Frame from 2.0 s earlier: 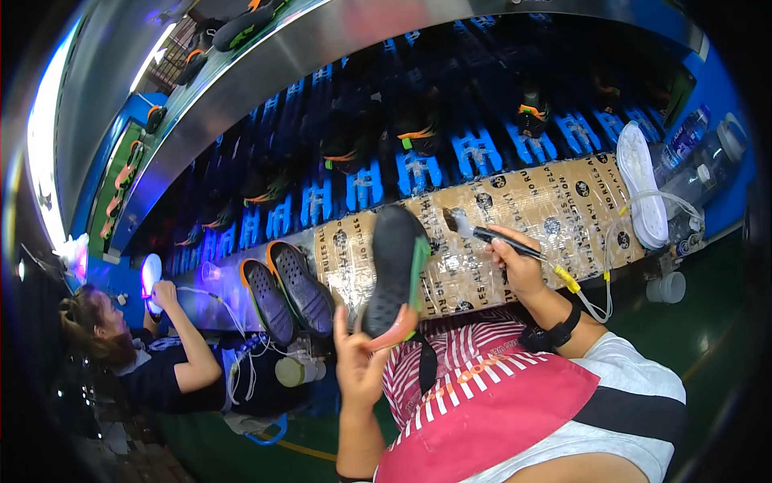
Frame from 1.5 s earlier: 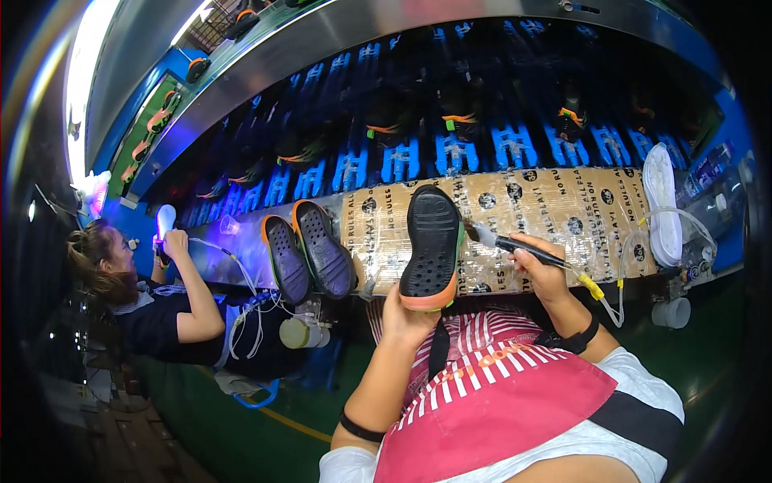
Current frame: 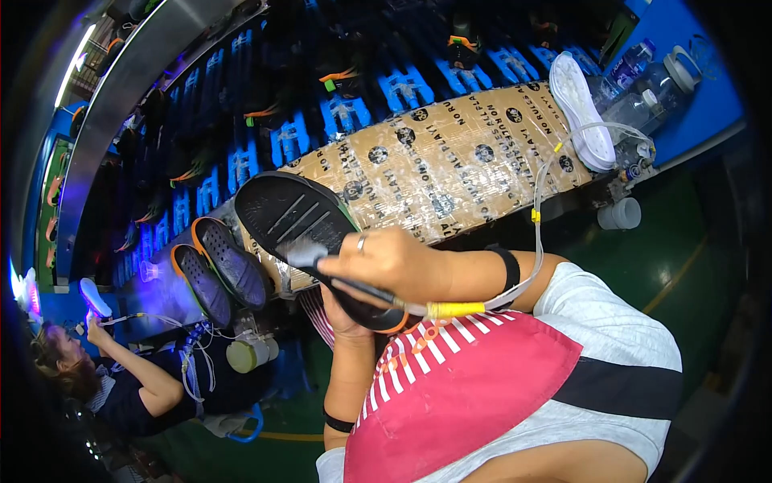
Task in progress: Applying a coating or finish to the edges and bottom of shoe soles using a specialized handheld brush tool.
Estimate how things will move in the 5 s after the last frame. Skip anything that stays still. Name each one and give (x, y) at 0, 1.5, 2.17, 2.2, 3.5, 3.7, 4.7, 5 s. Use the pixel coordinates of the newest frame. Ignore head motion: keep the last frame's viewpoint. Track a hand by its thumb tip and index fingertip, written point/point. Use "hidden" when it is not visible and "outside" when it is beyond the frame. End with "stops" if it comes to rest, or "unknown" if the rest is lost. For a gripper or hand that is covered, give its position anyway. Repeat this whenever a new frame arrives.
black-handled brush with feed tube: (350, 280) (386, 313) (389, 315) (392, 315) (387, 270) (392, 226) (351, 210) (325, 240)
black sole with orange and green trim: (311, 244) (238, 277) (292, 243) (298, 243) (283, 229) (259, 271) (326, 259) (332, 266)
left hand: (317, 276)/(348, 252) (249, 320)/(272, 257) (274, 292)/(293, 255) (276, 290)/(296, 256) (272, 269)/(287, 249) (236, 284)/(245, 243) (302, 279)/(332, 242) (310, 293)/(339, 255)
right hand: (351, 284)/(332, 270) (377, 337)/(356, 331) (377, 333)/(357, 332) (381, 333)/(360, 332) (383, 287)/(363, 276) (390, 243)/(375, 223) (326, 218)/(323, 203) (308, 246)/(304, 228)

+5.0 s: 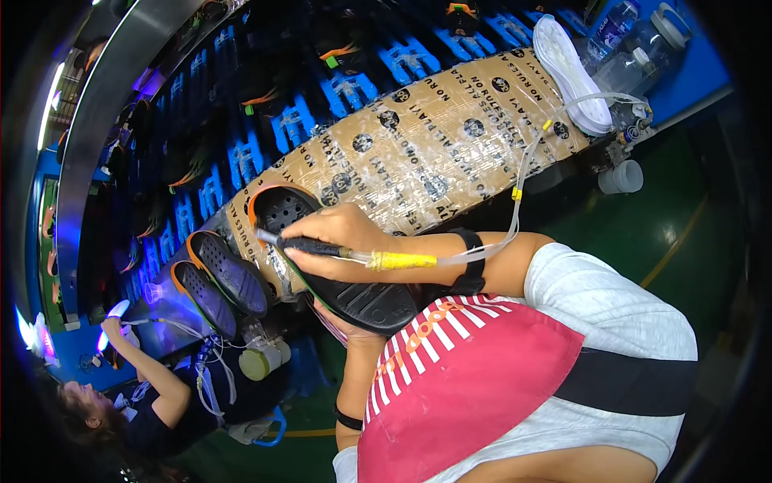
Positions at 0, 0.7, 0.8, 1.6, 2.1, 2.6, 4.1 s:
black-handled brush with feed tube: (314, 246) (320, 252) (324, 267) (322, 260) (341, 302) (354, 304) (381, 306)
black sole with orange and green trim: (328, 268) (324, 270) (315, 267) (302, 269) (257, 256) (241, 279) (351, 243)
left hand: (309, 299)/(333, 256) (304, 299)/(318, 258) (303, 300)/(316, 262) (286, 302)/(300, 259) (263, 305)/(281, 241) (254, 308)/(259, 253) (297, 252)/(317, 242)
right hand: (296, 255)/(289, 237) (306, 266)/(296, 248) (310, 271)/(297, 255) (310, 271)/(298, 255) (327, 308)/(307, 300) (346, 323)/(325, 316) (379, 317)/(358, 320)

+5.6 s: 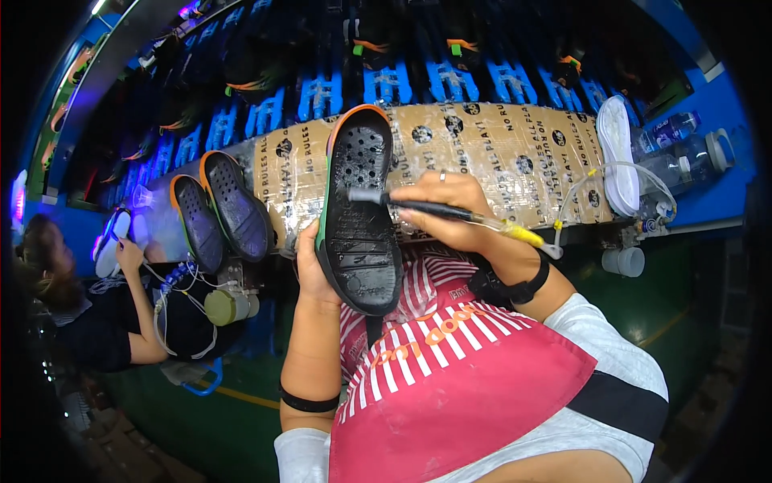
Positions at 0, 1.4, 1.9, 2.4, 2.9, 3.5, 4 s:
black-handled brush with feed tube: (425, 206) (467, 173) (459, 170) (449, 181) (449, 181) (445, 172) (451, 164)
black sole with orange and green trim: (235, 205) (235, 205) (235, 205) (235, 205) (215, 217) (199, 211) (146, 216)
left hand: (314, 220)/(351, 205) outside (287, 272)/(272, 257) (286, 270)/(253, 280) (248, 249)/(220, 266) (217, 242)/(185, 263) (139, 286)/(112, 287)
right hand: (410, 211)/(402, 191) (451, 179)/(449, 159) (443, 175)/(437, 160) (432, 186)/(427, 170) (431, 186)/(427, 172) (431, 177)/(428, 163) (434, 167)/(431, 154)

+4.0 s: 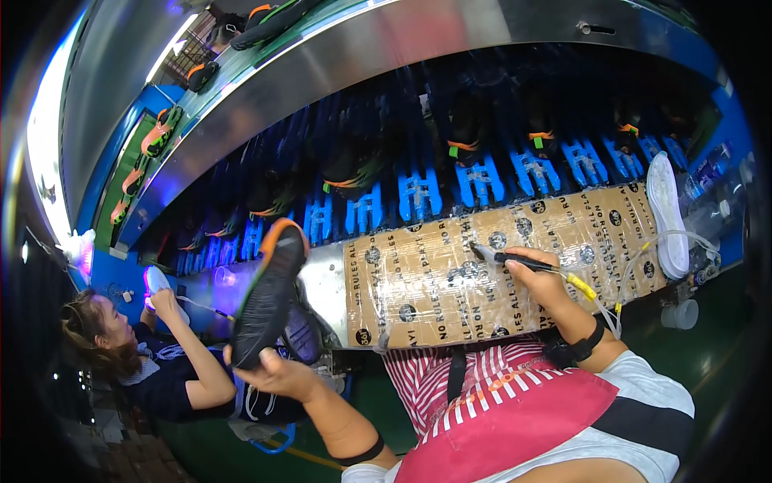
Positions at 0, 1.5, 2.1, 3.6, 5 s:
black sole with orange and green trim: (268, 296) (188, 86) stops
left hand: (257, 349)/(226, 344) (379, 302)/(374, 293) (383, 303)/(380, 294) stops
right hand: (509, 265)/(507, 254) (514, 249)/(506, 242) (513, 255)/(506, 246) stops

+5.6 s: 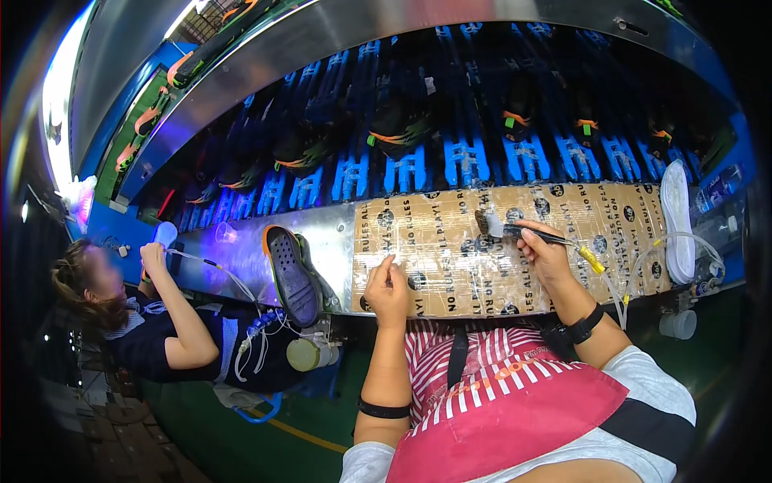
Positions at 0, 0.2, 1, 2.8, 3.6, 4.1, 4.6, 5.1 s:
black-handled brush with feed tube: (528, 233) (528, 232) (525, 235) (544, 242) (570, 254) (522, 281) (487, 323) (473, 320)
black sole with orange and green trim: hidden hidden hidden (320, 233) (423, 260) (427, 279) (430, 272) (407, 274)
left hand: (392, 267)/(392, 256) (393, 268)/(392, 257) (387, 268)/(387, 256) (347, 318)/(328, 311) (408, 287)/(447, 274) (421, 308)/(455, 291) (426, 311)/(453, 297) (403, 308)/(434, 293)
right hand: (524, 232)/(517, 222) (524, 232)/(517, 222) (520, 235)/(512, 225) (540, 241)/(529, 230) (562, 255)/(553, 237) (503, 287)/(501, 265) (472, 325)/(462, 310) (462, 330)/(457, 311)

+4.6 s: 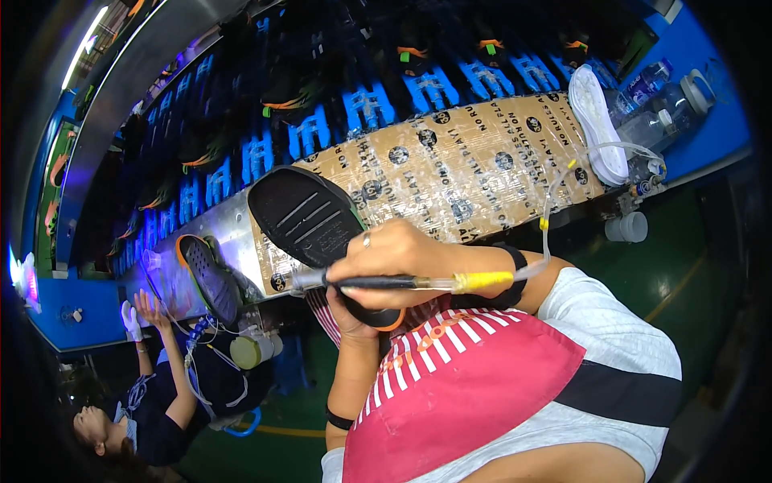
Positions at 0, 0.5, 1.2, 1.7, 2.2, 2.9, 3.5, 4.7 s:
black-handled brush with feed tube: (372, 281) (363, 280) (361, 267) (362, 300) (365, 304) (379, 304) (386, 301) (399, 315)
black sole with orange and green trim: (321, 239) (301, 247) (289, 254) (273, 260) (263, 263) (248, 269) (270, 241) (362, 250)
left hand: (328, 279)/(352, 256) (308, 282)/(334, 257) (297, 290)/(320, 255) (292, 300)/(321, 254) (283, 303)/(299, 256) (268, 315)/(291, 258) (273, 295)/(300, 256) (319, 271)/(339, 267)
right hand: (357, 287)/(338, 275) (356, 292)/(341, 276) (350, 276)/(336, 259) (351, 301)/(336, 288) (356, 316)/(339, 304) (371, 322)/(352, 312) (376, 326)/(358, 321) (388, 325)/(369, 323)

